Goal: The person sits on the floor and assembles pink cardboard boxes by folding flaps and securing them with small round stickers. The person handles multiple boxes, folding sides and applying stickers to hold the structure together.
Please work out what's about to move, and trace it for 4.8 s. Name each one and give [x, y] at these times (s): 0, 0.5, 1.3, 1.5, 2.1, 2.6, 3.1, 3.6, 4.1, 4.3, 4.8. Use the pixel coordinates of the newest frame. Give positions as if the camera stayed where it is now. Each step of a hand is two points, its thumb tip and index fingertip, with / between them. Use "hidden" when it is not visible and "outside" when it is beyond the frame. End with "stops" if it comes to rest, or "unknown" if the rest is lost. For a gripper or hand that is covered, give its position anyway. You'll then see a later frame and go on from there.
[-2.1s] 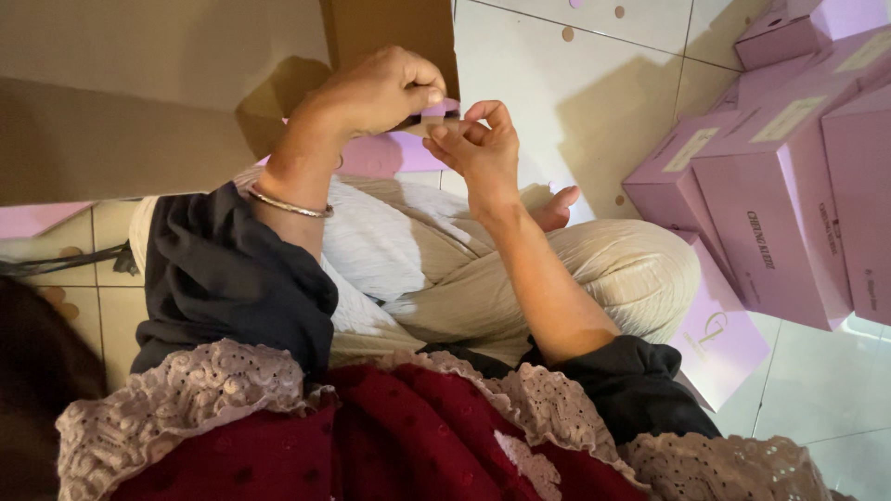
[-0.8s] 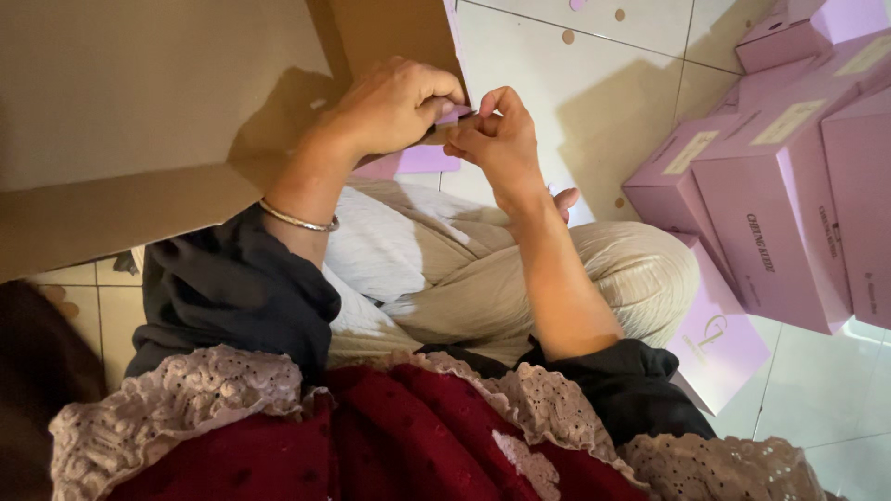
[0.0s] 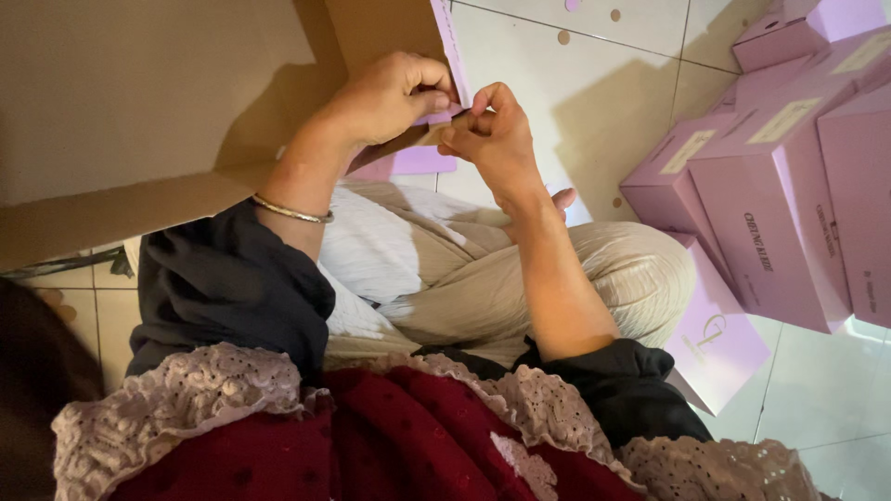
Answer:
pink cardboard shoe box with hinged lid: [244, 90] [241, 87] [239, 92] [245, 87] [284, 61] [374, 47] [464, 65] [456, 69] [457, 68] [460, 65] [465, 75]
left hand: [447, 105]/[454, 107] [439, 109]/[449, 103] [424, 106]/[435, 99] [424, 107]/[436, 101] [437, 118]/[443, 111] [437, 194]/[436, 198] [429, 210]/[429, 210] [424, 212]/[424, 210] [419, 201]/[428, 197] [422, 199]/[429, 193] [420, 187]/[417, 189]
right hand: [450, 131]/[477, 113] [451, 124]/[470, 96] [465, 128]/[452, 100] [449, 124]/[457, 112] [454, 127]/[467, 119] [459, 159]/[445, 160] [448, 202]/[435, 203] [440, 204]/[437, 202] [434, 195]/[437, 196] [435, 199]/[437, 198] [437, 182]/[442, 182]

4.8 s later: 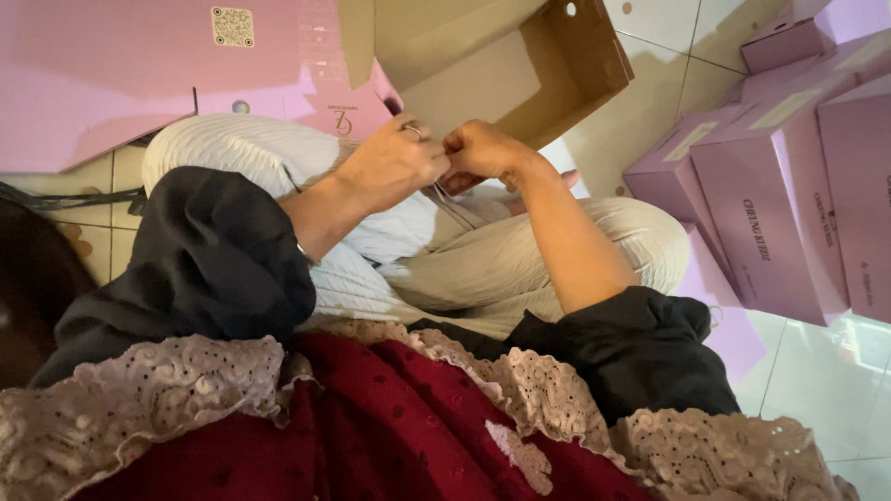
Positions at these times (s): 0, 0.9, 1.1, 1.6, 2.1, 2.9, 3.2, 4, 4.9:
pink cardboard shoe box with hinged lid: [480, 63] [478, 47] [472, 44] [472, 41] [461, 36] [489, 54] [475, 67] [535, 105] [500, 25]
left hand: [429, 169]/[426, 171] [424, 162]/[422, 163] [424, 160]/[422, 161] [429, 156]/[429, 158] [432, 161]/[437, 163] [439, 183]/[445, 187] [441, 196]/[452, 203] [445, 211]/[461, 207] [387, 98]/[379, 59]
right hand: [447, 167]/[451, 168] [434, 178]/[452, 166] [432, 169]/[444, 163] [433, 167]/[449, 159] [551, 30]/[543, 25] [595, 26]/[610, 11] [565, 3]/outside [564, 13]/outside [441, 124]/[451, 97]

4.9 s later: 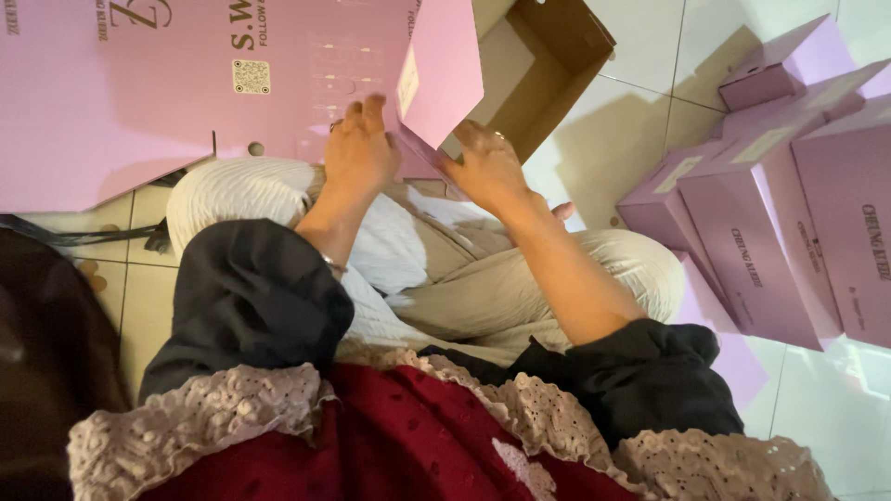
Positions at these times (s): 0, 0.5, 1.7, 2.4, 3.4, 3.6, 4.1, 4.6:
pink cardboard shoe box with hinged lid: [494, 70] [507, 68] [501, 57] [472, 51] [457, 45] [455, 45] [459, 56] [474, 43]
left hand: [389, 136]/[382, 101] [431, 133]/[430, 43] [431, 79]/[427, 69] [429, 77]/[370, 21] [355, 50]/[295, 21] [361, 54]/[262, 12] [377, 38]/[367, 52] [424, 61]/[385, 30]
right hand: [441, 159]/[450, 134] [488, 126]/[465, 107] [491, 111]/[472, 86] [482, 121]/[456, 108] [490, 121]/[455, 103] [482, 125]/[448, 110] [478, 134]/[445, 122] [513, 96]/[484, 78]

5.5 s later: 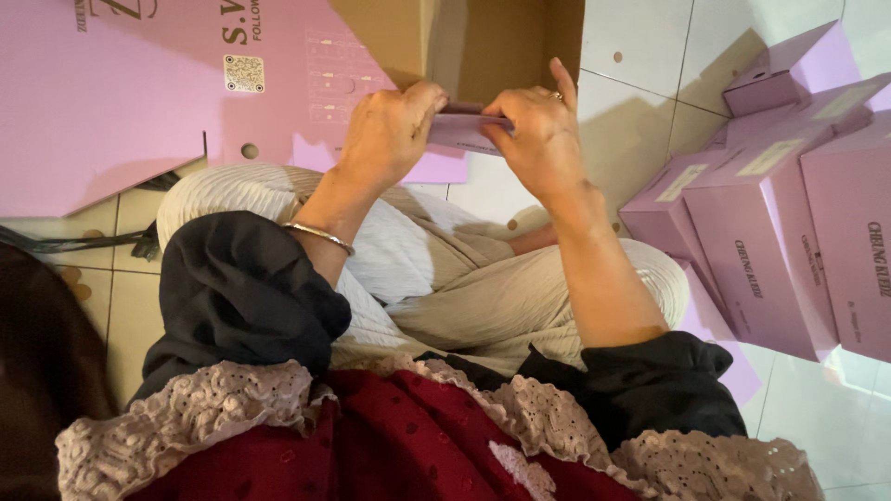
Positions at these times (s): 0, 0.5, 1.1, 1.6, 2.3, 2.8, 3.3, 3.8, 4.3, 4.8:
pink cardboard shoe box with hinged lid: [466, 56] [407, 62] [444, 55] [465, 66] [442, 51] [434, 51] [433, 46] [432, 46] [424, 50] [395, 55]
left hand: [438, 104]/[435, 103] [424, 130]/[425, 132] [435, 126]/[429, 123] [435, 125]/[432, 138] [443, 102]/[437, 99] [429, 119]/[430, 110] [424, 120]/[420, 106] [423, 104]/[433, 98] [431, 134]/[439, 109] [430, 129]/[439, 106]
right hand: [483, 128]/[492, 121] [466, 132]/[475, 116] [449, 132]/[469, 128] [452, 138]/[464, 161] [453, 106]/[433, 124] [440, 113]/[427, 127] [440, 111]/[431, 130] [441, 128]/[437, 134] stops

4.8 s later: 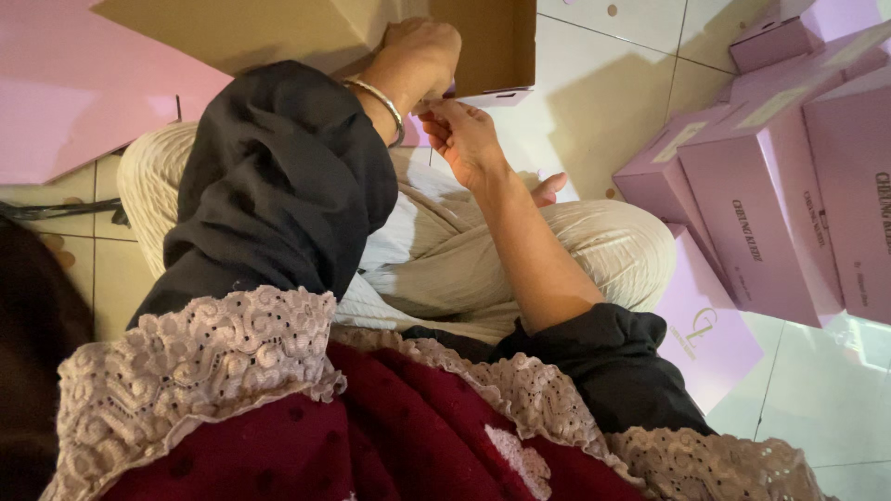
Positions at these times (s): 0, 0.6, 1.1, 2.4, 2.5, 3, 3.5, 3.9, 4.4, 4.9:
pink cardboard shoe box with hinged lid: [383, 21] [366, 27] [345, 37] [332, 49] [326, 50] [330, 51] [390, 38] [378, 37] [513, 50] [499, 57]
left hand: [422, 99]/[431, 75] [416, 107]/[422, 80] [421, 103]/[424, 80] [419, 97]/[433, 83] [421, 97]/[435, 81] [424, 96]/[443, 79] [445, 119]/[457, 92] [452, 97]/[450, 97] [432, 129]/[438, 121] [429, 108]/[430, 106]
right hand: [436, 101]/[430, 107] [429, 99]/[423, 108] [427, 102]/[422, 116] [430, 105]/[429, 126] [429, 108]/[429, 128] [430, 108]/[426, 124] [447, 105]/[442, 109] [479, 97]/[475, 108] [448, 113]/[435, 115] [439, 112]/[433, 115]

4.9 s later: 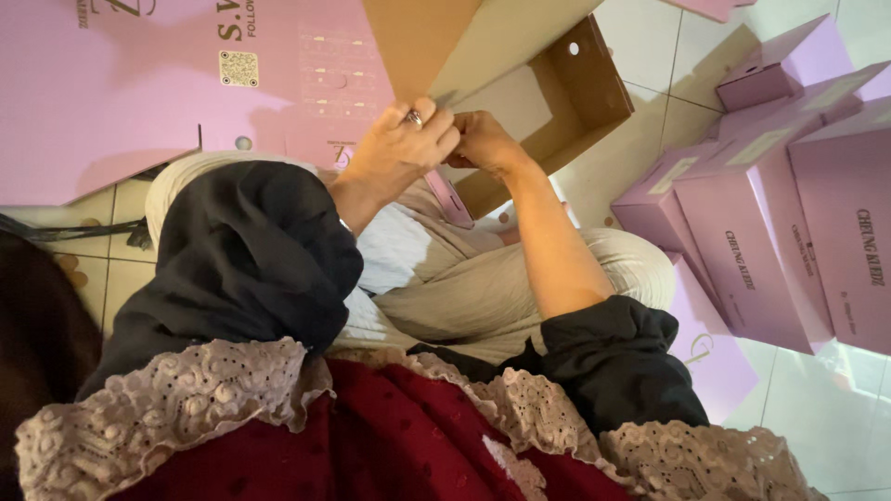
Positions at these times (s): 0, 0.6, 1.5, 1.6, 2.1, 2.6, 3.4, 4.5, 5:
pink cardboard shoe box with hinged lid: [501, 90] [501, 93] [492, 92] [491, 94] [491, 89] [498, 86] [475, 60] [451, 56] [449, 54]
left hand: [434, 137]/[435, 135] [412, 121]/[381, 126] [408, 129]/[389, 136] [408, 129]/[390, 135] [405, 124]/[391, 131] [415, 113]/[396, 134] [383, 50]/[372, 32] [348, 17]/outside [343, 22]/outside
right hand: [442, 140]/[436, 143] [425, 141]/[424, 148] [418, 144]/[416, 149] [417, 145]/[416, 153] [425, 143]/[419, 135] [418, 147]/[423, 138] [572, 113]/[582, 105] [549, 137]/[554, 142] [617, 27]/[652, 2]

